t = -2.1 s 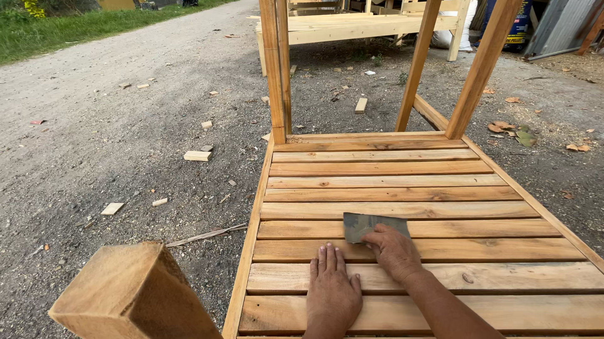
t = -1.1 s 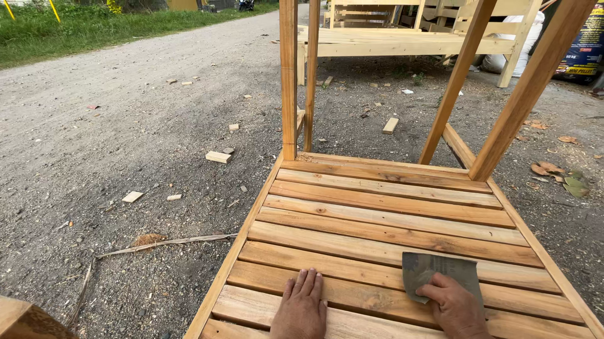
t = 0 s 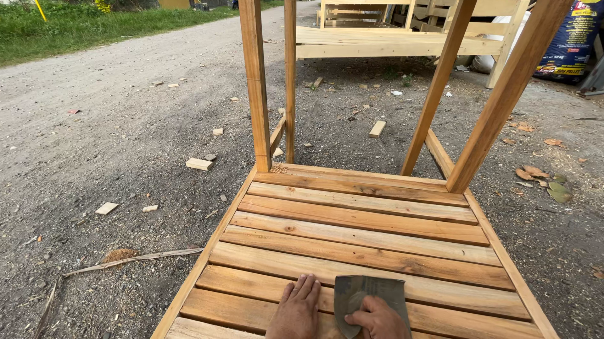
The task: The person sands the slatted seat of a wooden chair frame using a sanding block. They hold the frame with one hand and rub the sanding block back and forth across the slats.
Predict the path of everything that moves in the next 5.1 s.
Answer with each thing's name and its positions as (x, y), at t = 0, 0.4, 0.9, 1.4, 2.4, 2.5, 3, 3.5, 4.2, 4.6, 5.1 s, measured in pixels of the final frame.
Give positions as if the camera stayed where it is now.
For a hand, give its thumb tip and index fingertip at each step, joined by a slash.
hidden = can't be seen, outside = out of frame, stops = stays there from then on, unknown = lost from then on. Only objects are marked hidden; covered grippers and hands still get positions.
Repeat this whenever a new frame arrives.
gray sandpaper sheet: (371, 301) (369, 298) (438, 310) (471, 316) (437, 308) (384, 300) (437, 302) (364, 290) (260, 269) (390, 271) (335, 261)
left hand: (315, 305)/(315, 282) (310, 304)/(315, 280) (302, 301)/(312, 278) (302, 306)/(311, 280) (303, 304)/(312, 280) (303, 303)/(313, 280) (256, 297)/(248, 272) (240, 299)/(239, 273) (232, 292)/(219, 276) (235, 286)/(219, 274) (236, 289)/(221, 276)
right hand: (359, 325)/(353, 321) (358, 322)/(353, 318) (412, 334)/(402, 323) outside/(442, 329) (422, 333)/(413, 323) (382, 322)/(367, 318) (412, 321)/(402, 312) (344, 314)/(337, 305) (248, 292)/(239, 286) (376, 287)/(369, 284) (329, 273)/(321, 276)

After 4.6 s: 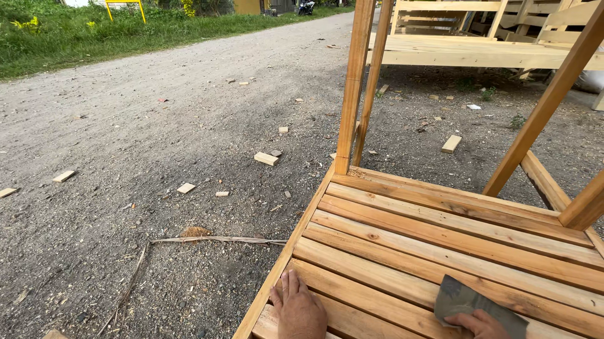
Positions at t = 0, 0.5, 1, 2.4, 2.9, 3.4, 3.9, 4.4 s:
gray sandpaper sheet: (478, 310) (417, 286) (347, 261) outside (532, 303) outside outside outside
left hand: (310, 291)/(294, 274) (312, 294)/(295, 277) (314, 297)/(297, 277) (366, 284)/(344, 258) (382, 284)/(358, 257) (384, 283)/(359, 257) (450, 309)/(423, 272) (460, 298)/(433, 265)
right hand: (458, 324)/(449, 318) (409, 298)/(398, 299) (334, 266)/(322, 263) outside (505, 302)/(502, 283) (586, 313)/(600, 294) (582, 326)/(585, 304) (575, 328)/(576, 308)

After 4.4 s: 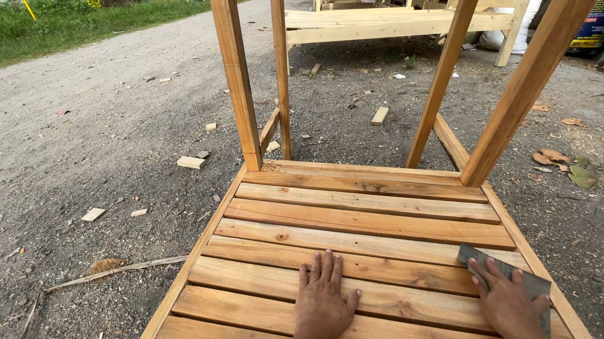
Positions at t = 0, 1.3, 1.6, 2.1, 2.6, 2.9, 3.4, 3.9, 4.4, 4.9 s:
gray sandpaper sheet: (505, 280) (409, 257) (392, 274) (373, 267) (345, 258) (338, 282) (336, 278) (346, 275) (367, 280) (384, 277)
left hand: (358, 287)/(336, 255) (347, 286)/(336, 256) (345, 286)/(334, 256) (332, 287)/(322, 257) (295, 284)/(288, 257) (296, 286)/(287, 260) (293, 281)/(282, 259) (292, 279)/(282, 258) stops
right hand: (474, 281)/(474, 261) (383, 259)/(381, 243) (372, 284)/(363, 263) (350, 270)/(345, 255) (324, 264)/(319, 247) (324, 294)/(311, 269) (323, 287)/(311, 265) (334, 281)/(319, 259) (354, 285)/(340, 262) (364, 282)/(360, 263)

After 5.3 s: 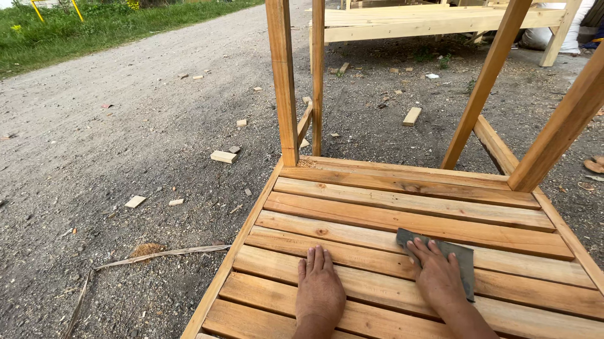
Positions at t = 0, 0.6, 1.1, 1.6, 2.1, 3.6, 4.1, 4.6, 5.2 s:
gray sandpaper sheet: (436, 260) (505, 291) (458, 293) (435, 293) (473, 305) (469, 313) (555, 306) (594, 313) (580, 307)
left hand: (330, 272)/(322, 250) (335, 269)/(323, 251) (337, 273)/(324, 252) (403, 304)/(387, 274) (401, 303)/(386, 274) (372, 303)/(361, 272) (386, 296)/(367, 273) stops
right hand: (411, 260)/(410, 245) (482, 291)/(484, 270) (446, 299)/(438, 280) (428, 304)/(417, 283) (449, 307)/(446, 287) (461, 322)/(438, 294) (519, 294)/(517, 277) (554, 292)/(557, 279) (541, 292)/(540, 276)

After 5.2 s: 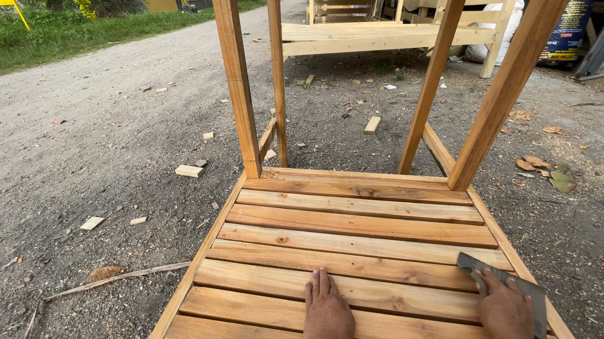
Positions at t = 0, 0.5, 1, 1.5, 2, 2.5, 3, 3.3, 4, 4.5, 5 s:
gray sandpaper sheet: (504, 288) (478, 290) (433, 275) (365, 258) (322, 264) (348, 264) (375, 254) (289, 255) (328, 246) (321, 256) (496, 265)
left hand: (341, 294)/(323, 275) (339, 294)/(324, 274) (339, 290)/(326, 270) (335, 288)/(327, 270) (293, 286)/(283, 265) (253, 288)/(247, 267) (250, 285)/(229, 267) (244, 284)/(224, 267) (243, 284)/(223, 268) (260, 284)/(243, 264) (263, 286)/(245, 265)
right hand: (474, 278)/(473, 264) (456, 285)/(452, 271) (430, 280)/(413, 261) (367, 270)/(353, 254) (322, 276)/(307, 256) (332, 268)/(329, 252) (348, 253)/(353, 239) (291, 268)/(272, 255) (312, 250)/(312, 238) (307, 266)/(304, 251) (476, 260)/(481, 245)

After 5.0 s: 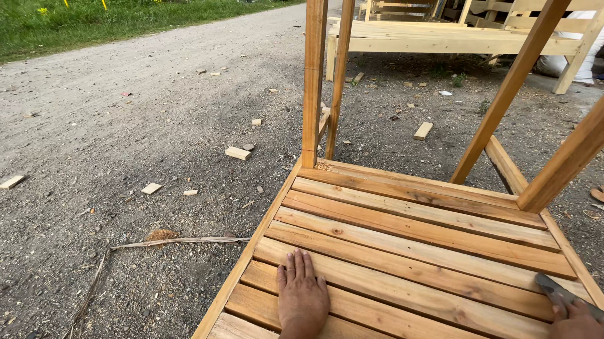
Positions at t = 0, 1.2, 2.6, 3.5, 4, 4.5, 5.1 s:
gray sandpaper sheet: (571, 299) (290, 243) (319, 257) (297, 253) (293, 251) (292, 250) (320, 249)
left hand: (321, 275)/(303, 252) (309, 256)/(309, 232) (337, 263)/(339, 245) (320, 258)/(319, 241) (316, 255)/(317, 243) (315, 251)/(313, 236) (340, 250)/(340, 236)
right hand: (547, 290)/(554, 275) (363, 241)/(374, 225) (373, 235)/(375, 236) (370, 237)/(371, 239) (369, 236)/(372, 238) (372, 236)/(367, 243) (375, 236)/(369, 241)

